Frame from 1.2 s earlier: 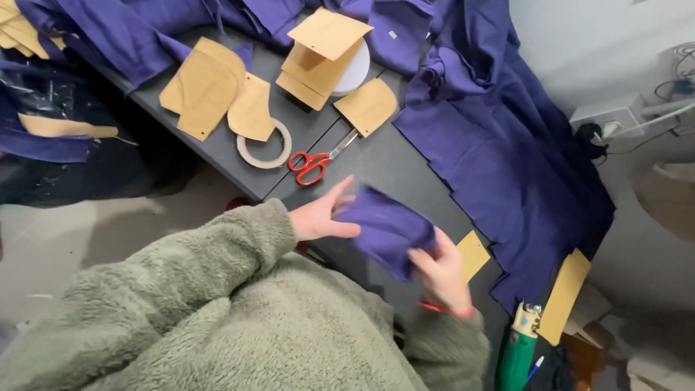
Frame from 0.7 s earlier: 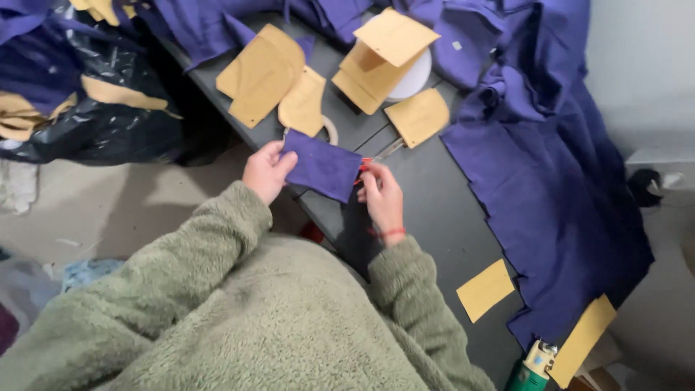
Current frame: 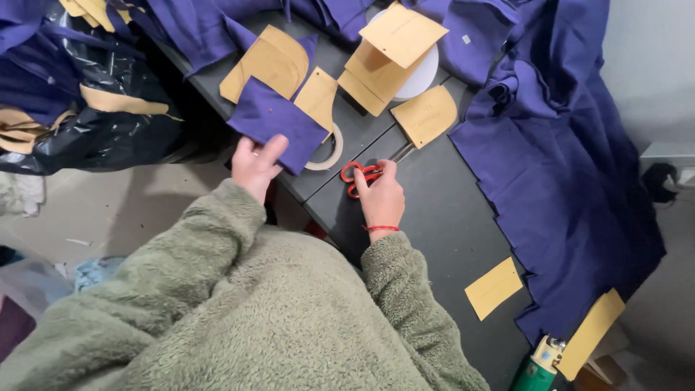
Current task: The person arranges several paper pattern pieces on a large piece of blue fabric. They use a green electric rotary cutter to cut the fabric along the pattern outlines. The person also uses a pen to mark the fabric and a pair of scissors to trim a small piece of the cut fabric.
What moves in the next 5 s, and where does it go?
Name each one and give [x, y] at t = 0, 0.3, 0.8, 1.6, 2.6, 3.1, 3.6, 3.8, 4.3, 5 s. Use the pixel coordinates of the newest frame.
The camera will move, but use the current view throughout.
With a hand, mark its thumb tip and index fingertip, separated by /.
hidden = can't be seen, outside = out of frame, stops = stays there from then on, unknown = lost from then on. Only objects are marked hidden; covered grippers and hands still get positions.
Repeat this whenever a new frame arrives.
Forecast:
small blue fabric piece: [278, 124] [279, 147] [352, 136] [356, 161] [382, 197] [451, 239] [504, 66] [523, 84] stops
red-handled scissors: [380, 167] [374, 184] [401, 262] [405, 253] [440, 261] [520, 300] [501, 325] [491, 347] [478, 285] [359, 148]
green electric rotary cutter: [540, 367] [540, 367] [540, 367] [540, 367] [540, 367] [540, 367] [540, 367] [540, 367] [540, 367] [497, 385]
left hand: [271, 136]/[273, 126] [282, 148]/[287, 138] [341, 143]/[347, 117] [353, 171]/[358, 139] [370, 210]/[385, 200] [410, 241]/[424, 217] [462, 89]/[462, 48] [433, 149]/[445, 132] [405, 252]/[403, 249] [318, 148]/[318, 134]
right hand: [357, 171]/[380, 164] [360, 202]/[384, 188] [371, 283]/[354, 265] [384, 269]/[338, 227] [391, 254]/[367, 233] [442, 287]/[417, 263] [432, 306]/[429, 305] [424, 332]/[431, 336] [417, 300]/[425, 290] [480, 373]/outside

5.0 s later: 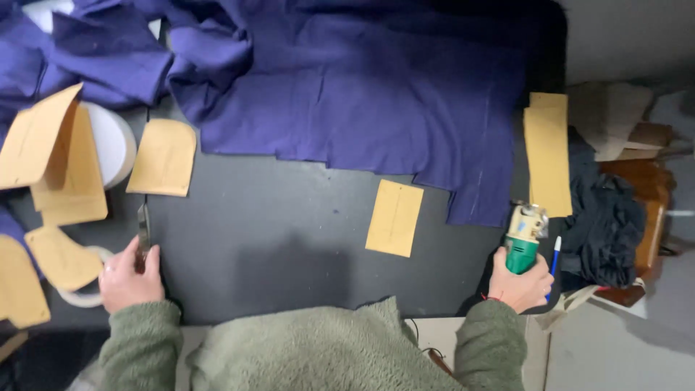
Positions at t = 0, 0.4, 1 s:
green electric rotary cutter: [522, 248] [524, 274] [524, 274]
small rectangular paper pattern: [394, 218] [394, 218] [522, 211]
left hand: [156, 251]/[142, 243] [152, 253]/[135, 248] [217, 158]/[181, 137]
right hand: [500, 252]/[537, 257] [449, 245]/[472, 244] [505, 228]/[542, 219]

